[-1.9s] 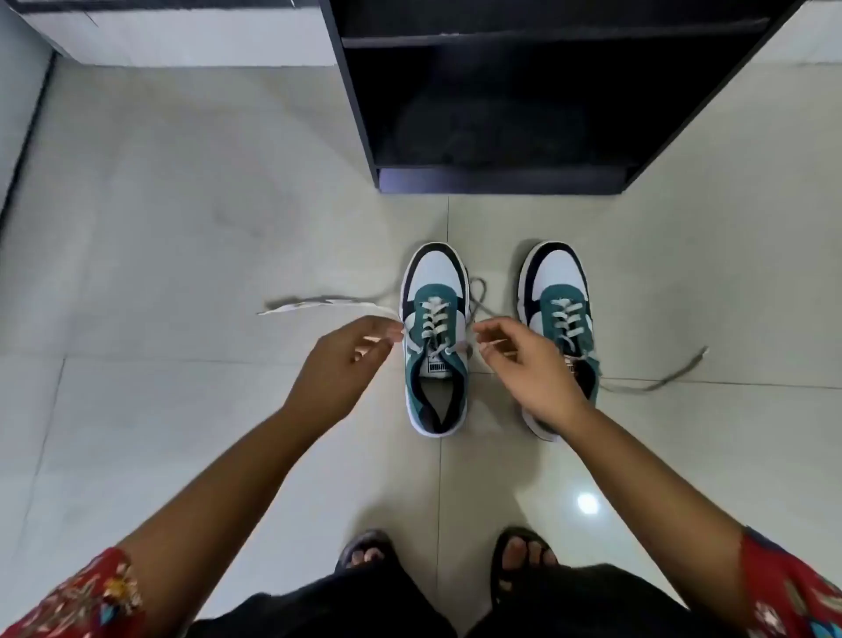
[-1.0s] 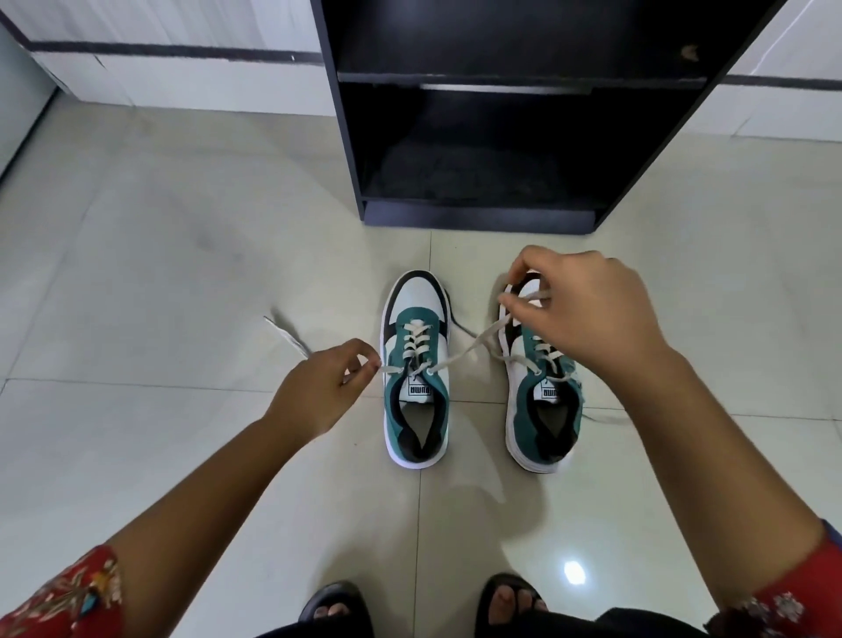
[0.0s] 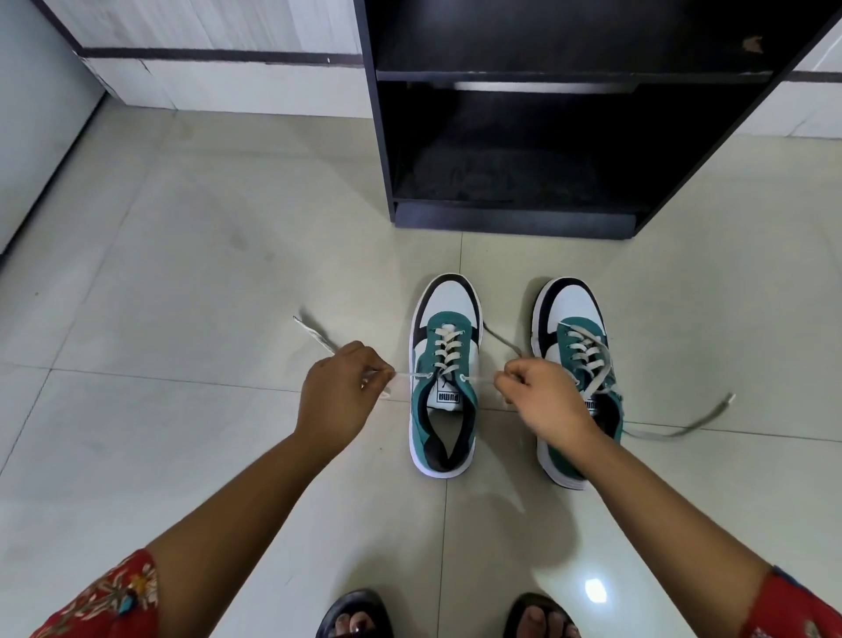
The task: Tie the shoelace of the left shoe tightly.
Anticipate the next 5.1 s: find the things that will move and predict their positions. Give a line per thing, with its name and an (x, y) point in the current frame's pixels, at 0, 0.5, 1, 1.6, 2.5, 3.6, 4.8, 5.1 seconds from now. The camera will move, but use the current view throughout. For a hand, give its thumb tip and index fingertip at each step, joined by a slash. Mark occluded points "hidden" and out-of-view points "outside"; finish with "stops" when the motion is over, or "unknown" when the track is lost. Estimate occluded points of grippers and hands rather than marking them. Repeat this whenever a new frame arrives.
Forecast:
left hand: (387, 368)/(383, 375) (372, 376)/(372, 384) (414, 351)/(431, 373) (412, 370)/(425, 373) (427, 318)/(440, 315) (352, 334)/(337, 362) (422, 384)/(432, 368) (418, 379)/(419, 379)
right hand: (499, 375)/(516, 399) (505, 376)/(525, 399) (473, 369)/(474, 390) (486, 358)/(475, 370) (440, 382)/(456, 392) (536, 330)/(566, 367) (462, 390)/(467, 372) (474, 384)/(481, 390)

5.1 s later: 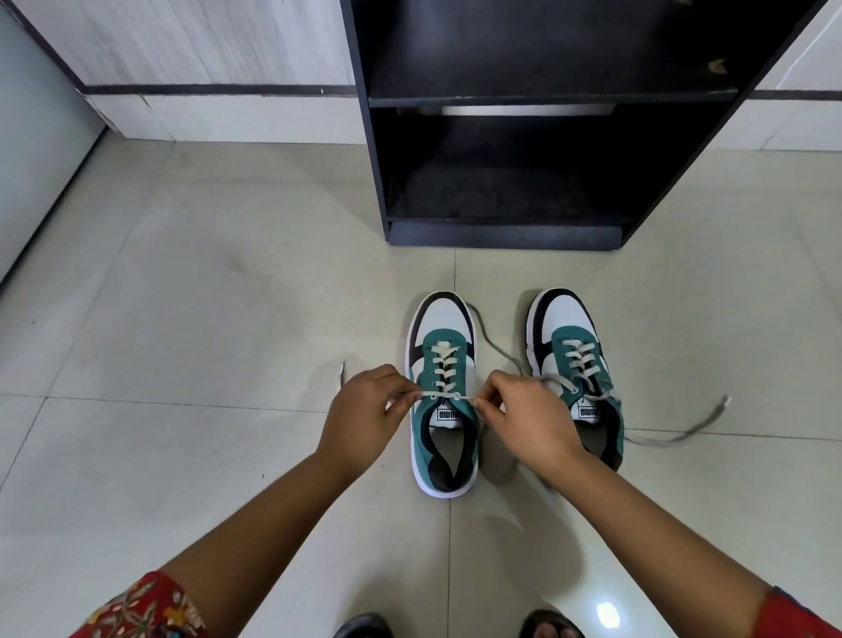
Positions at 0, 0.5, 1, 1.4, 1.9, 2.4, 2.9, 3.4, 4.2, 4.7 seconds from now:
left hand: (417, 392)/(419, 392) (412, 392)/(409, 398) (394, 345)/(415, 372) (425, 353)/(445, 351) (440, 367)/(444, 374) (441, 371)/(431, 366) (437, 362)/(421, 363) (403, 357)/(405, 368) (375, 365)/(369, 378) (377, 383)/(391, 392)
right hand: (474, 395)/(481, 400) (477, 401)/(486, 408) (479, 351)/(460, 374) (462, 363)/(443, 353) (448, 376)/(444, 366) (455, 355)/(452, 365) (462, 346)/(466, 378) (490, 376)/(483, 393) (481, 388)/(501, 414) (456, 436)/(475, 391)

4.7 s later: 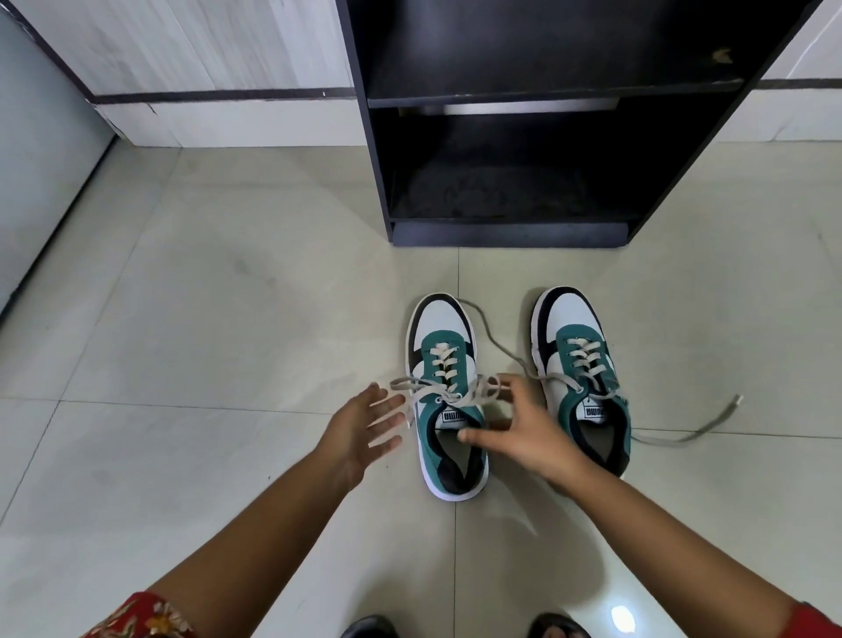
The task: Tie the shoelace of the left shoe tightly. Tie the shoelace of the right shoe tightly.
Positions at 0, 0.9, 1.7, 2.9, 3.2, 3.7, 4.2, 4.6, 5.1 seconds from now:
white, teal and black sneaker: (581, 385) (590, 393) (595, 389) (590, 391) (588, 392) (589, 394) (594, 392) stops
left hand: (380, 384)/(394, 393) (533, 379)/(539, 362) (577, 384)/(572, 387) (535, 386)/(531, 368) (557, 379)/(560, 393) (572, 370)/(567, 385) (569, 363)/(583, 374) (588, 385)/(579, 385) (595, 365)/(578, 381)
right hand: (459, 437)/(479, 391) (650, 407)/(626, 392) (622, 402)/(626, 405) (653, 413)/(655, 405) (636, 411)/(615, 418) (617, 387)/(614, 429) (623, 370)/(602, 384) (597, 408)/(598, 417) (599, 415)/(603, 375)

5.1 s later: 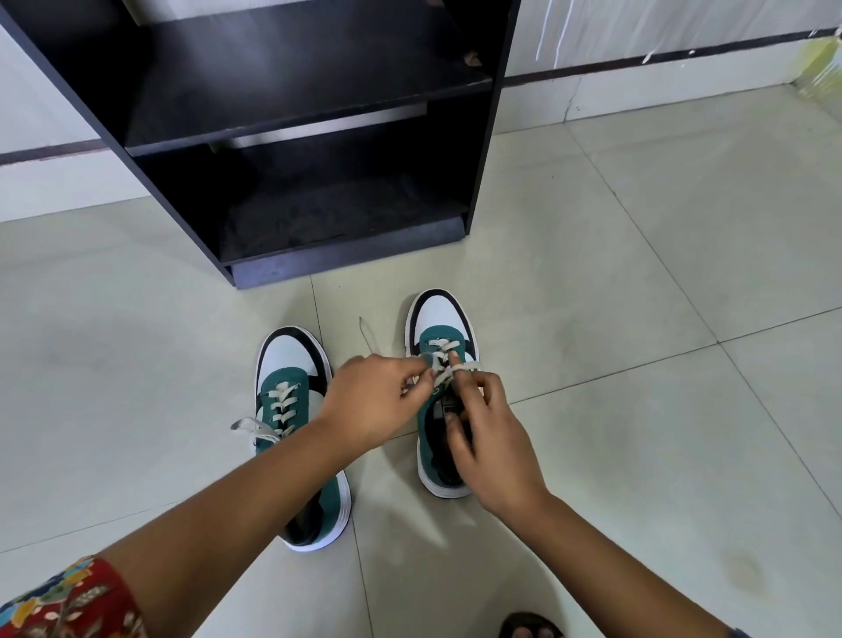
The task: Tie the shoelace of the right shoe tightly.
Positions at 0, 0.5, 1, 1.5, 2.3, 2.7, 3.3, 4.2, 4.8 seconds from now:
left hand: (432, 365)/(425, 384) (380, 334)/(353, 365) (386, 385)/(394, 350) (407, 380)/(410, 375) (399, 390)/(397, 395) (392, 391)/(388, 397) (418, 351)/(437, 362) (444, 361)/(448, 365) (435, 379)/(439, 368)
right hand: (450, 411)/(446, 371) (513, 339)/(519, 373) (504, 399)/(503, 387) (490, 395)/(482, 391) (487, 386)/(498, 406) (490, 388)/(500, 406) (488, 353)/(468, 357) (456, 379)/(454, 366) (460, 357)/(452, 368)

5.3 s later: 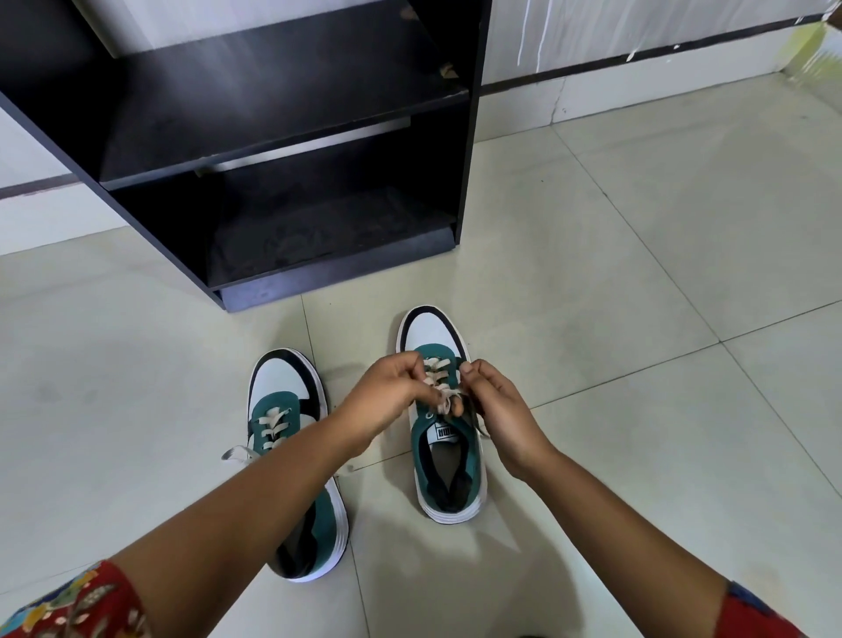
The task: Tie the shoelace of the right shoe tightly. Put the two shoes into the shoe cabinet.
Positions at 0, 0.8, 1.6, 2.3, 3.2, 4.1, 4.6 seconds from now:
white, teal and black sneaker: (292, 447) (292, 447) (292, 447) (292, 447) (287, 435) hidden outside
white, teal and black sneaker: (442, 413) (440, 415) (438, 415) (432, 417) (395, 400) hidden hidden
left hand: (440, 398)/(421, 385) (382, 393)/(388, 402) (399, 409)/(387, 409) (375, 434)/(359, 405) (314, 543)/(280, 541) unknown
right hand: (460, 365)/(457, 389) (508, 413)/(506, 418) (501, 402)/(513, 409) (476, 457)/(471, 425) (416, 495)/(445, 471) unknown

